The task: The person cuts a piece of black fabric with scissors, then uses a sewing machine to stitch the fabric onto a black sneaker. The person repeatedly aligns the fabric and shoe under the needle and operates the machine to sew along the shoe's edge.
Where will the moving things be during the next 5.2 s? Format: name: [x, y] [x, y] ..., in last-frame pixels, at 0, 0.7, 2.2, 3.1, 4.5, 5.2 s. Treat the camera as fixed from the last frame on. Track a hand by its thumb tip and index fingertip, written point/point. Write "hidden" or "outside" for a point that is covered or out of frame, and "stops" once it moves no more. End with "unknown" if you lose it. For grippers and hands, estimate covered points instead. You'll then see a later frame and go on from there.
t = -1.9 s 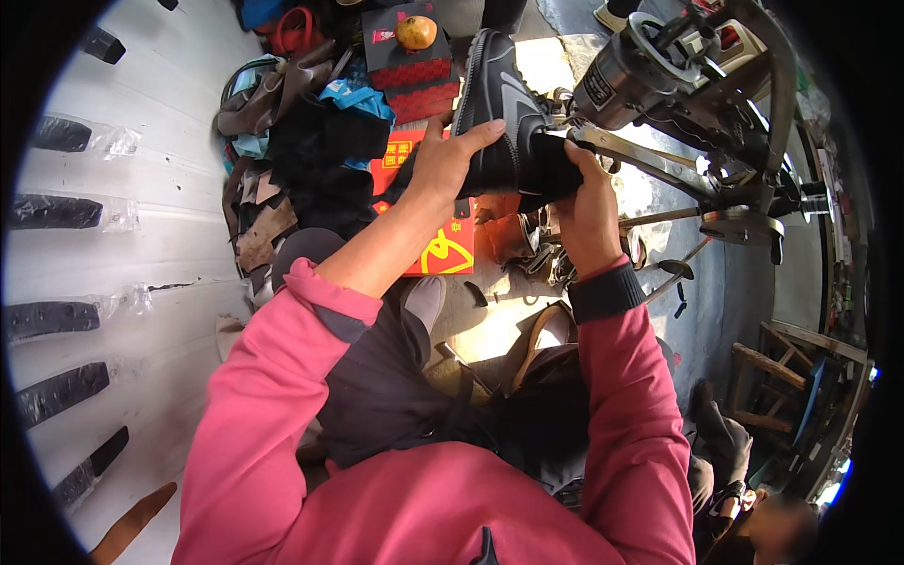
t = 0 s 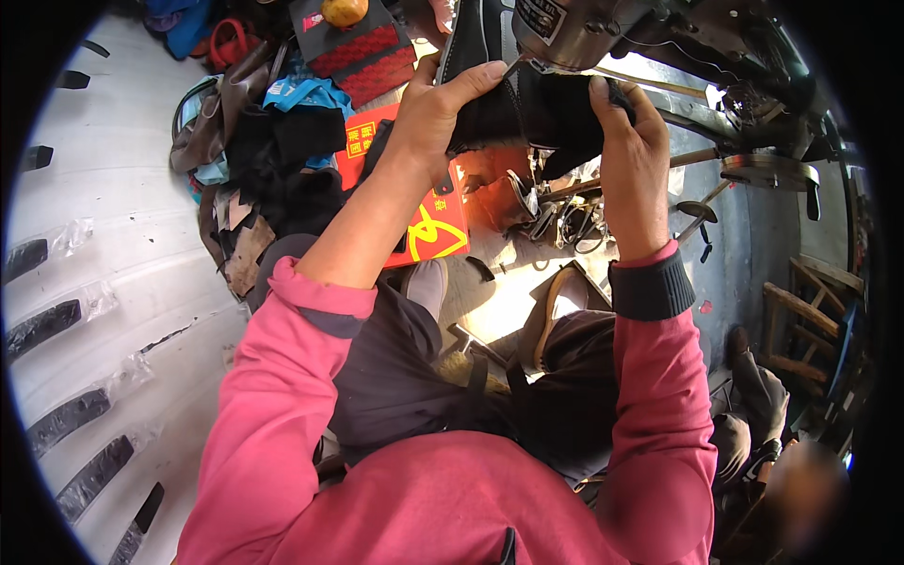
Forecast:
black sneaker: [492, 78] [487, 79] [481, 57] [491, 55] [498, 54] [489, 58]
left hand: [500, 70]/[476, 58] [501, 71]/[475, 56] [499, 68]/[457, 57] [497, 73]/[456, 58] [510, 72]/[465, 67] [506, 78]/[460, 77]
right hand: [595, 79]/[587, 92] [696, 99]/[697, 88] [803, 202]/[801, 205] [720, 177]/[724, 157] [733, 207]/[744, 198] [793, 187]/[787, 190]

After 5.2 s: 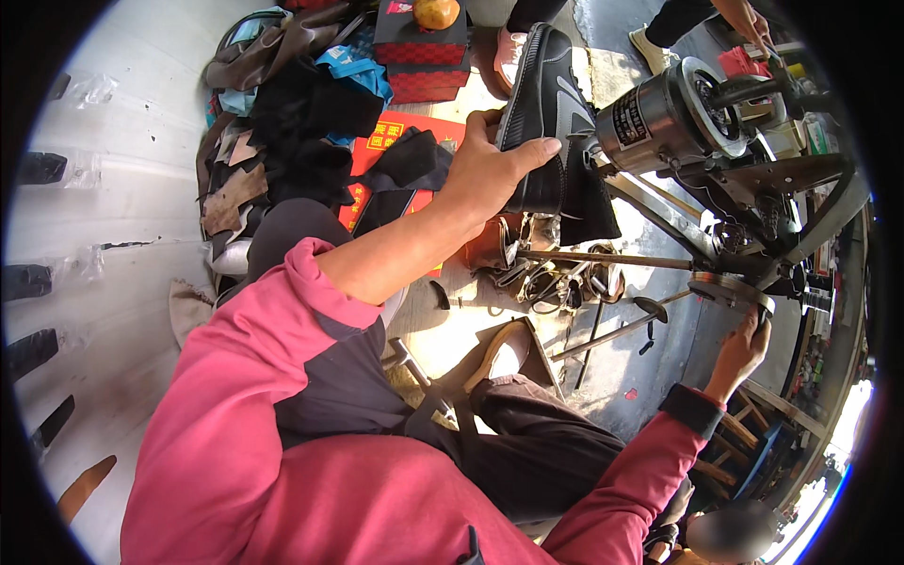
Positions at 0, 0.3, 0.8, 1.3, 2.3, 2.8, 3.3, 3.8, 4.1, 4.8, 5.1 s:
black sneaker: [545, 120] [546, 119] [543, 122] [543, 124] [540, 125] [542, 120] [547, 118] [543, 118] [537, 122] [524, 125] [527, 124]
left hand: [555, 145]/[510, 123] [560, 146]/[510, 122] [555, 152]/[504, 130] [551, 159]/[500, 137] [550, 165]/[498, 137] [554, 160]/[501, 133] [552, 162]/[497, 129] [551, 159]/[501, 129] [550, 159]/[502, 132] [538, 153]/[502, 133] [542, 152]/[505, 132]
right hand: [749, 311]/[742, 312] [707, 297]/[701, 309] [713, 301]/[708, 308] [717, 299]/[711, 306] [742, 309]/[739, 312] [653, 289]/[685, 254] [546, 219]/[635, 166] [632, 168]/[632, 181] [675, 279]/[673, 276] [742, 305]/[735, 302] [720, 305]/[717, 309]

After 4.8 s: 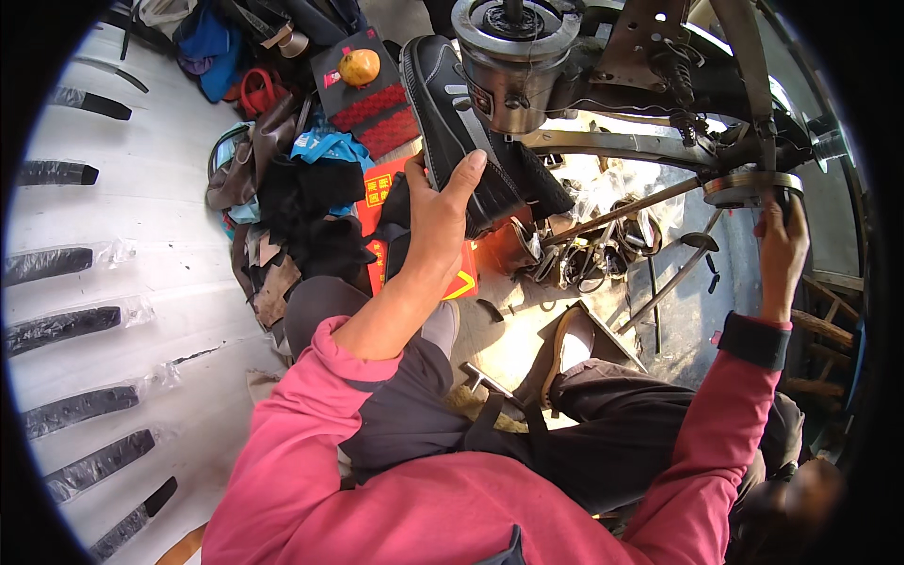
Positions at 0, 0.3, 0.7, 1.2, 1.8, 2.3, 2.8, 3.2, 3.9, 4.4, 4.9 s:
black sneaker: [459, 134] [460, 132] [458, 132] [462, 125] [475, 138] [466, 154] [475, 160] [467, 161] [463, 157] [458, 149] [455, 143]
black fabric piece: [545, 189] [546, 186] [544, 185] [545, 181] [556, 170] [545, 163] [545, 168] [544, 172] [537, 175] stops
left hand: [478, 154]/[449, 149] [480, 151]/[452, 147] [480, 149]/[449, 145] [479, 143]/[452, 138] [473, 134]/[463, 126] [463, 138]/[457, 125] [447, 137]/[453, 129] [450, 138]/[449, 128] [456, 145]/[447, 125] [453, 142]/[443, 122] [467, 169]/[520, 162]
right hand: [772, 197]/[765, 197] [758, 208]/[758, 213] [778, 199]/[774, 199] [691, 213]/[694, 219] [580, 148]/[557, 155] [521, 166]/[516, 173] [536, 153]/[517, 164] [529, 161]/[517, 169] [518, 163]/[511, 161] [505, 170]/[498, 161] [507, 170]/[505, 160]

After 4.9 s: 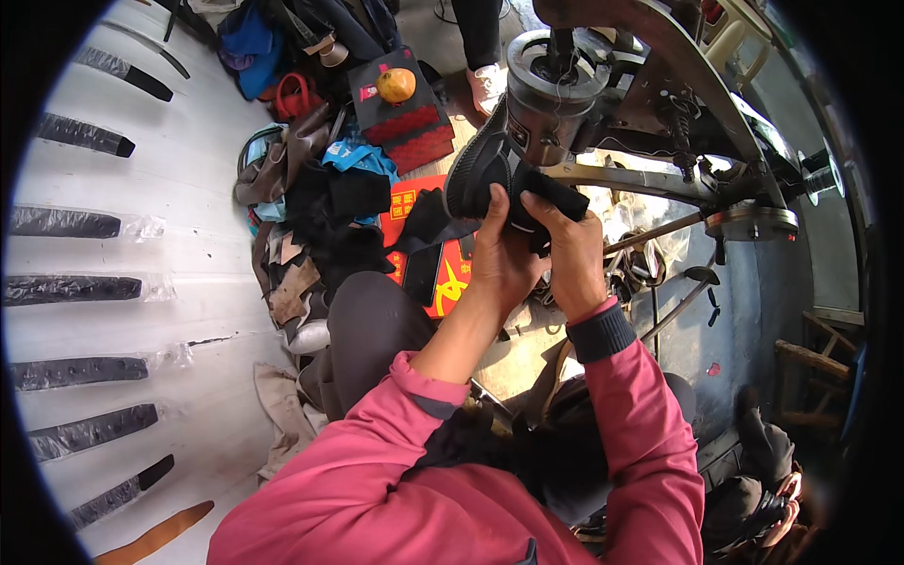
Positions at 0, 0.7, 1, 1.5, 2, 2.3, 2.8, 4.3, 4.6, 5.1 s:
black fabric piece: [554, 201] [563, 221] stops
left hand: [494, 192]/[541, 189] [516, 187]/[544, 182] [515, 187]/[541, 180] [512, 186]/[534, 178] [516, 187]/[537, 176] [517, 186]/[537, 174] [517, 184]/[534, 177] [519, 189]/[532, 177] stops
right hand: [530, 196]/[528, 187] [582, 213]/[566, 204] [563, 209]/[556, 201] [558, 200]/[553, 192] [567, 203]/[559, 194] [577, 207]/[564, 198] [582, 210]/[571, 206] [576, 173]/[591, 152] [575, 167]/[584, 154] [718, 260]/[735, 259]

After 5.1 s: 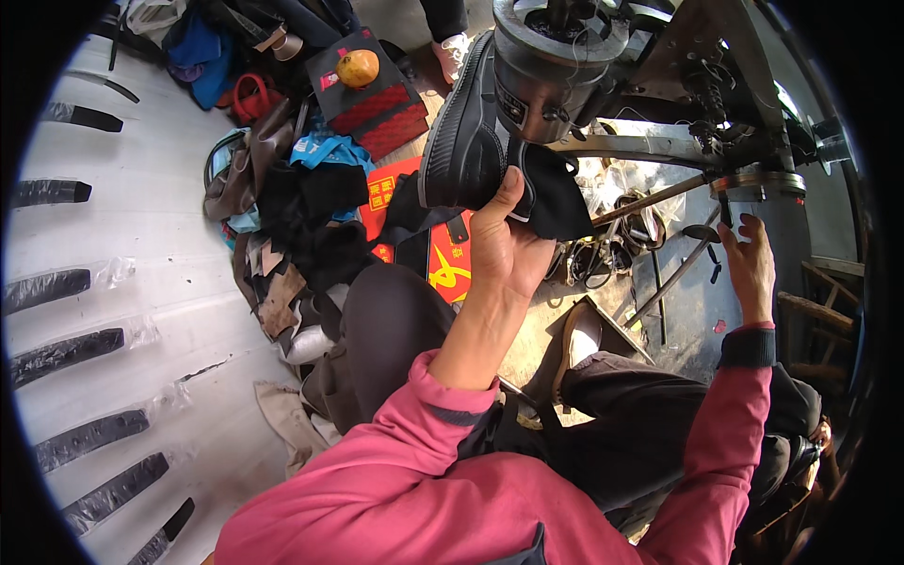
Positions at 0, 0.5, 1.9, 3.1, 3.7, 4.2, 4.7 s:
left hand: [513, 169]/[520, 154] [505, 168]/[513, 155] [506, 160]/[515, 144] [506, 154]/[512, 138] [507, 150]/[514, 135] stops
right hand: [723, 222]/[740, 220] [736, 197]/[735, 198] [716, 200]/[711, 210] [720, 203]/[717, 208] [726, 203]/[726, 206] [754, 199]/[757, 198] [787, 200]/[786, 194]

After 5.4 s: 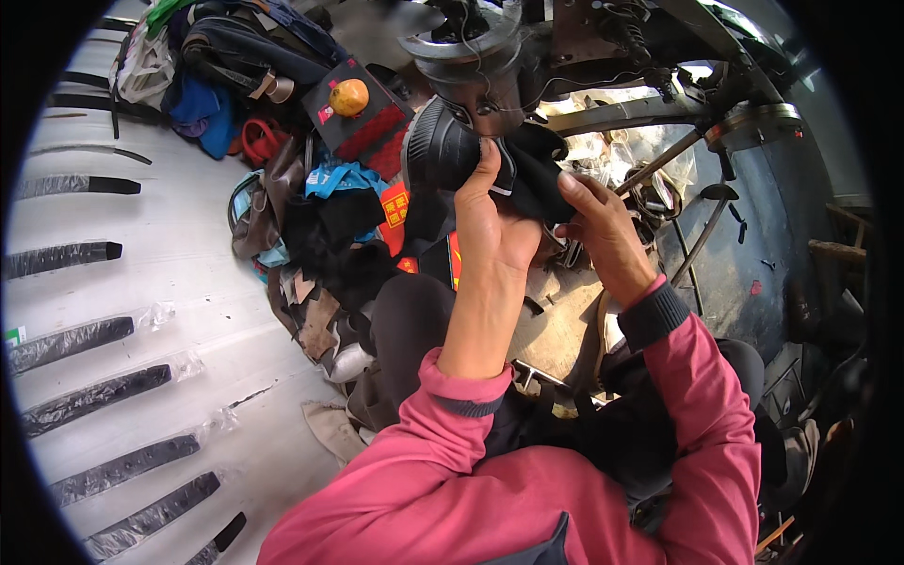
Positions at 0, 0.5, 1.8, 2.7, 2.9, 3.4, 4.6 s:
right hand: [570, 180]/[559, 186] [542, 169]/[535, 163] [529, 181]/[523, 180] [707, 153]/[713, 160] [733, 143]/[732, 137] [737, 152]/[740, 150] [720, 158]/[720, 161]

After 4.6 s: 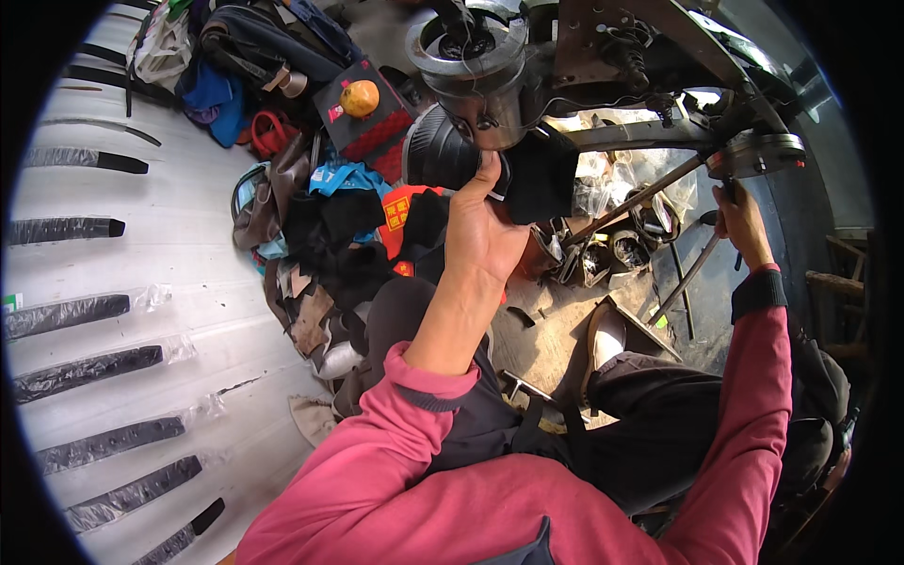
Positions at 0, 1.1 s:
right hand: [721, 185]/[721, 188] [746, 180]/[748, 181]

